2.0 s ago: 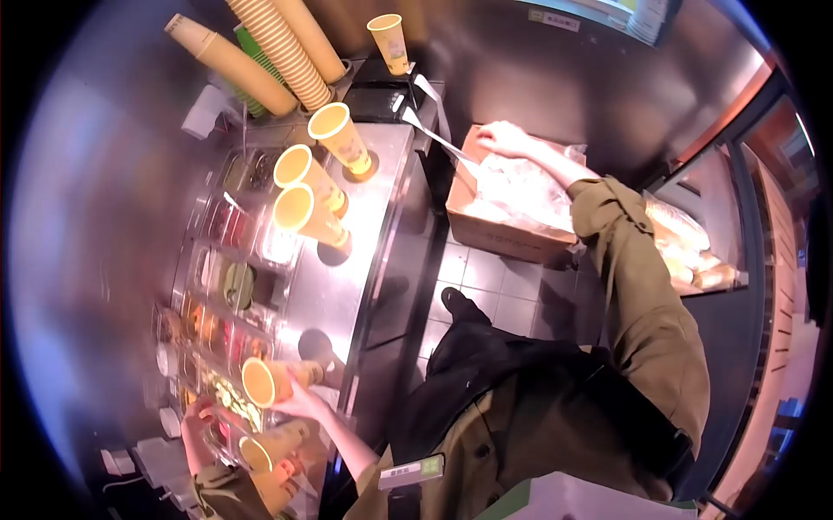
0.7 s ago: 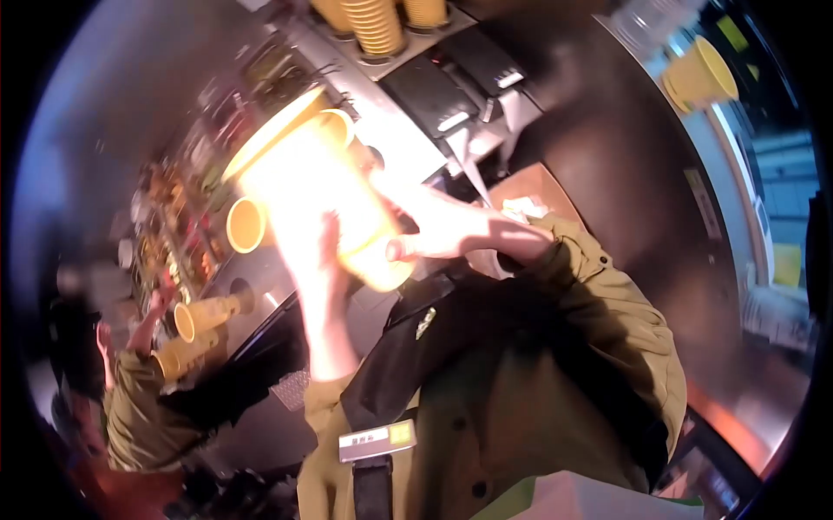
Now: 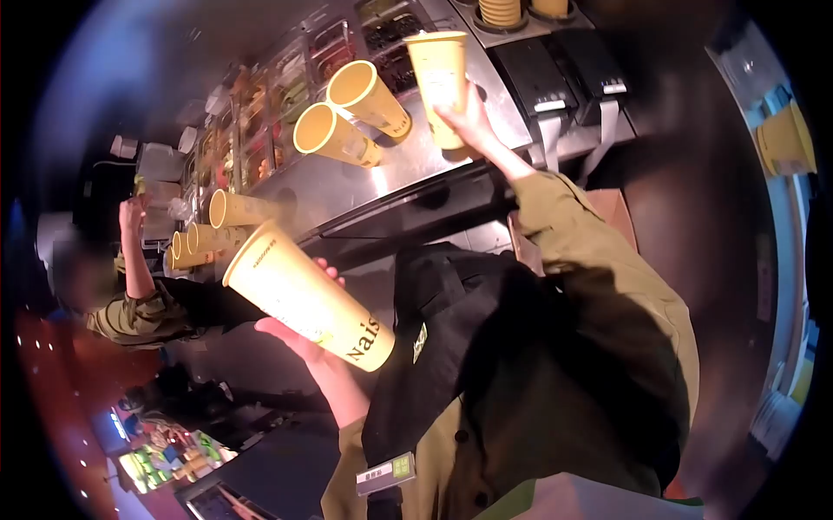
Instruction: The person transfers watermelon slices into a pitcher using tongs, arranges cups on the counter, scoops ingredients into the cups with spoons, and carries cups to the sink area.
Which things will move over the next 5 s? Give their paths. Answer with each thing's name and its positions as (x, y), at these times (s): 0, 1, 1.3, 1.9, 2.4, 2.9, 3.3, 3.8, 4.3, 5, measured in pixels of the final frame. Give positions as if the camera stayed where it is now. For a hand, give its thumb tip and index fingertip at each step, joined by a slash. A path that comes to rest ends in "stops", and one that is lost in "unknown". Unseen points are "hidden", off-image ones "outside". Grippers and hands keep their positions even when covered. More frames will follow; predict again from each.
tall yellow paper cup: (310, 296) (306, 289) (305, 297) (300, 269) (326, 262) (225, 319) (144, 311) (122, 249) (140, 201) (164, 190)
tall yellow paper cup: (440, 86) (464, 69) stops
tall yellow paper cup: (368, 99) (368, 99) (368, 99) (412, 142) (395, 114) (377, 96) stops
left hand: (253, 327)/(293, 254) (262, 307)/(299, 257) (264, 317)/(295, 267) (276, 281)/(289, 247) (295, 271)/(312, 249) (205, 352)/(211, 306) (132, 320)/(137, 305) (114, 255)/(118, 248) (135, 198)/(137, 195) (171, 191)/(161, 185)
right hand: (433, 108)/(446, 80) (461, 146)/(472, 124) (396, 150)/(414, 111) (404, 171)/(424, 137) (390, 153)/(413, 113) (339, 200)/(335, 174) (131, 209)/(126, 203) (214, 149)/(212, 142) (225, 146)/(229, 140) (203, 147)/(205, 144)

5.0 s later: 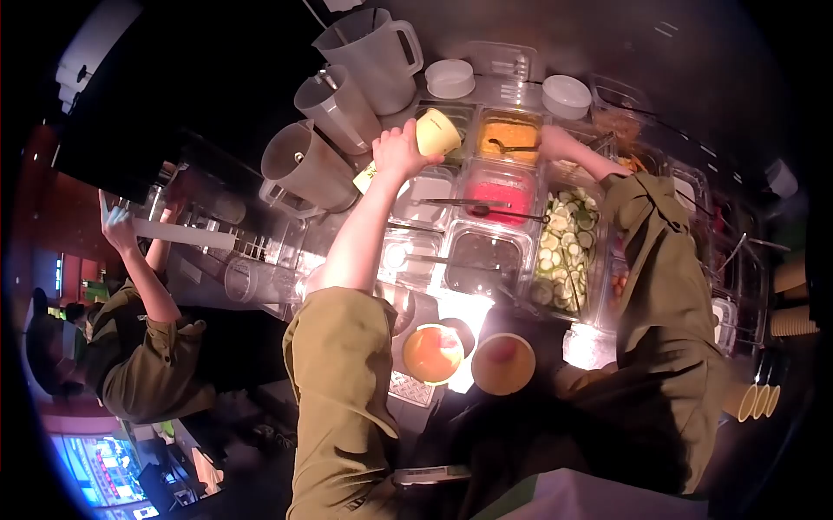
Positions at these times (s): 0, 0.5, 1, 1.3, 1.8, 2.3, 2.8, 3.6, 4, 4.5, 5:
tall yellow paper cup: (419, 143) (440, 135) (488, 122) (488, 113) (479, 112) (433, 91) (427, 150) (400, 414) (691, 437) (713, 398) (713, 398)
tall yellow paper cup: (759, 402) (759, 402) (759, 402) (759, 402) (759, 402) (759, 402) (759, 402) (759, 402) (759, 402) (759, 402) (766, 446)
tall yellow paper cup: (742, 402) (742, 402) (742, 402) (742, 402) (742, 402) (742, 402) (742, 402) (758, 425) hidden (720, 462) outside
long metal scoop spoon: (517, 147) (534, 137) (541, 94) (536, 98) (533, 79) (525, 120) (520, 145) stops
left hand: (440, 163)/(412, 123) (459, 155)/(434, 113) (503, 135)/(472, 110) (509, 124)/(473, 99) (497, 120)/(462, 96) (460, 106)/(434, 94) unknown
right hand: (543, 154)/(548, 153) (566, 149)/(564, 153) (608, 124)/(595, 106) (613, 137)/(602, 121) (604, 123)/(590, 119) (558, 163)/(556, 158) (737, 470)/(742, 482) (740, 431)/(759, 445) unknown

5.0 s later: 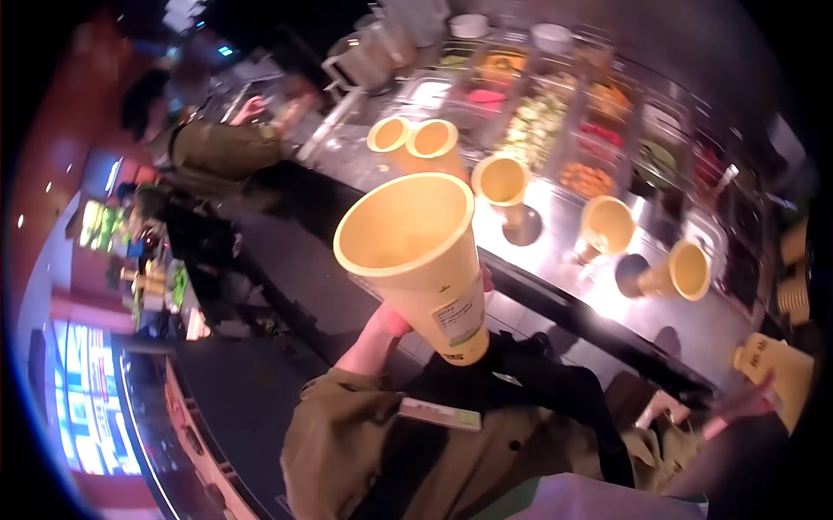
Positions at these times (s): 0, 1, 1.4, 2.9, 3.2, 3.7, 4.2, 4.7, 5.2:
tall yellow paper cup: (774, 377) (340, 91) stops
tall yellow paper cup: (419, 260) (339, 126) (368, 76) (384, 54) (385, 54) (403, 39) (372, 41) (339, 119) (339, 117)
long metal scoop spoon: hidden (395, 50) (442, 53) (454, 55) (452, 58) (404, 22) (422, 16) (448, 58) (443, 62)
left hand: (398, 348)/(463, 264) (343, 145)/(348, 136) (375, 86)/(378, 78) (399, 66)/(388, 59) (400, 65)/(388, 59) (419, 52)/(402, 44) (391, 57)/(379, 52) (353, 136)/(349, 131) (355, 106)/(345, 100)
right hand: (760, 347)/(776, 351) (355, 100)/(363, 82) (455, 61)/(454, 63) (469, 58)/(469, 64) (467, 58)/(468, 63) (424, 18)/(419, 14) (439, 15)/(437, 21) (451, 56)/(456, 56) (447, 58)/(454, 61)

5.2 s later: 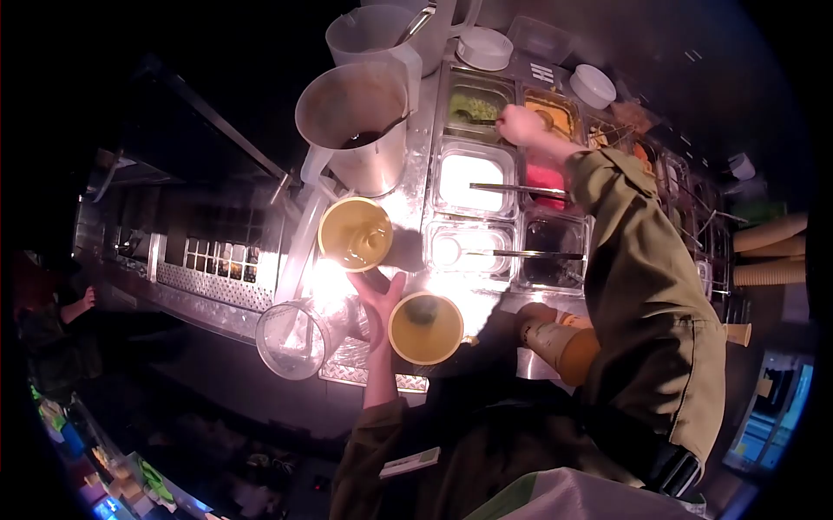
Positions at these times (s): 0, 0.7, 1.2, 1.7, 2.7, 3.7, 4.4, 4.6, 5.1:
tall yellow paper cup: (357, 234) (396, 197) (444, 175) (426, 183) (322, 245) stops
long metal scoop spoon: (480, 121) (480, 114) (527, 82) (489, 178) (479, 127) (479, 127) hidden hidden hidden
clear plastic shaker cup: (299, 338) (299, 338) (299, 338) (299, 338) (299, 338) (320, 393) (401, 416) (502, 458) (653, 484)
left hand: (402, 263)/(357, 244) (416, 231)/(375, 196) (459, 209)/(429, 156) (449, 220)/(412, 175) (378, 349)/(362, 345) (373, 363)/(299, 376) (422, 369)/(344, 375) (406, 368)/(350, 373) (648, 445)/(653, 427)
right hand: (502, 123)/(506, 125) (504, 117)/(504, 122) (567, 98)/(561, 103) (583, 199)/(564, 183) (503, 101)/(504, 79) (443, 360)/(356, 322) (473, 399)/(426, 369) (718, 464)/(765, 436) (727, 454)/(732, 446)

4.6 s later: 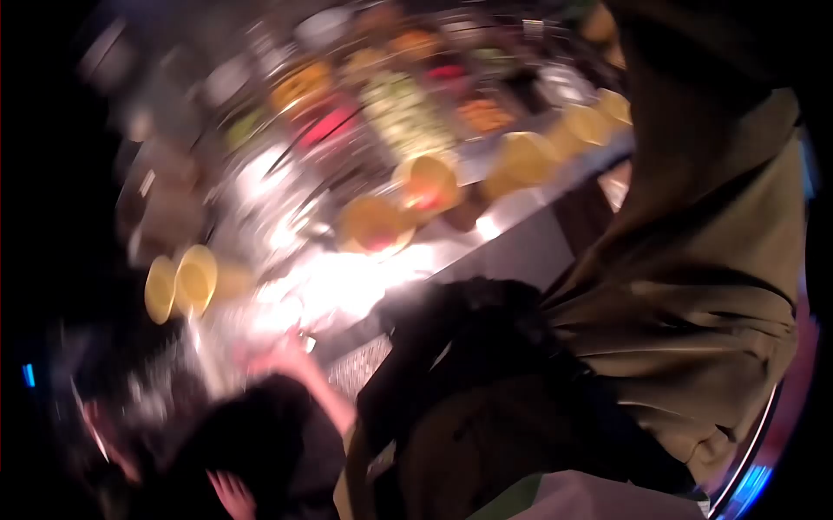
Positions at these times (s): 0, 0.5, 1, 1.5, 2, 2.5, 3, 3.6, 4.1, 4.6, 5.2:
tall yellow paper cup: (583, 127) (583, 127) (583, 127) (583, 127) (623, 121) (634, 218) (637, 226) (588, 124) stops
tall yellow paper cup: (523, 161) (523, 161) (523, 161) (523, 161) (523, 161) (523, 161) (576, 146) (597, 115) (607, 119) stops
tall yellow paper cup: hidden (519, 167) (519, 167) (519, 167) (519, 167) (519, 167) (519, 167) (519, 167) (517, 162) (544, 138) (548, 140)
clear plastic shaker cup: (248, 339) (283, 330) stops
left hand: (279, 336)/(241, 363) (622, 255)/(613, 235) (640, 179)/(634, 176) (608, 150)/(591, 141) (640, 127)/(626, 119) (651, 213)/(630, 210) (643, 210)/(622, 207) (588, 150)/(570, 154) (538, 150)/(512, 174) (564, 144)/(536, 154) (645, 169)/(640, 169)
right hand: (353, 120)/outside (736, 201)/(735, 191) (646, 127)/(661, 118) (646, 134)/(651, 129) (650, 144)/(642, 139) (606, 158)/(584, 123) (603, 158)/(598, 137) (615, 139)/(615, 116) (611, 145)/(612, 131) (608, 148)/(610, 135) (642, 178)/(637, 176)

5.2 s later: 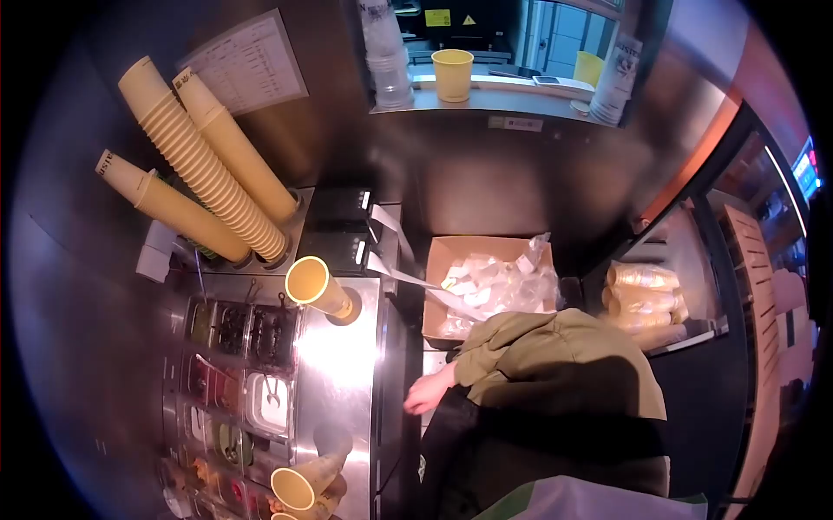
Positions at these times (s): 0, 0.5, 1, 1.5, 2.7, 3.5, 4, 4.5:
tall yellow paper cup: (319, 287) (319, 287) (319, 287) (314, 292) (300, 383) hidden hidden hidden
short yellow paper cup: (452, 74) (452, 74) (452, 74) (448, 74) (334, 342) hidden hidden hidden
left hand: (400, 416)/(399, 412) (427, 345)/(427, 345) (373, 384)/(371, 380) (356, 290)/(306, 314) (333, 379)/(317, 406) unknown
right hand: (414, 412)/(409, 410) (403, 308)/(400, 308) (453, 123)/(477, 107) (434, 88)/(477, 57) (349, 320)/(335, 289) outside unknown

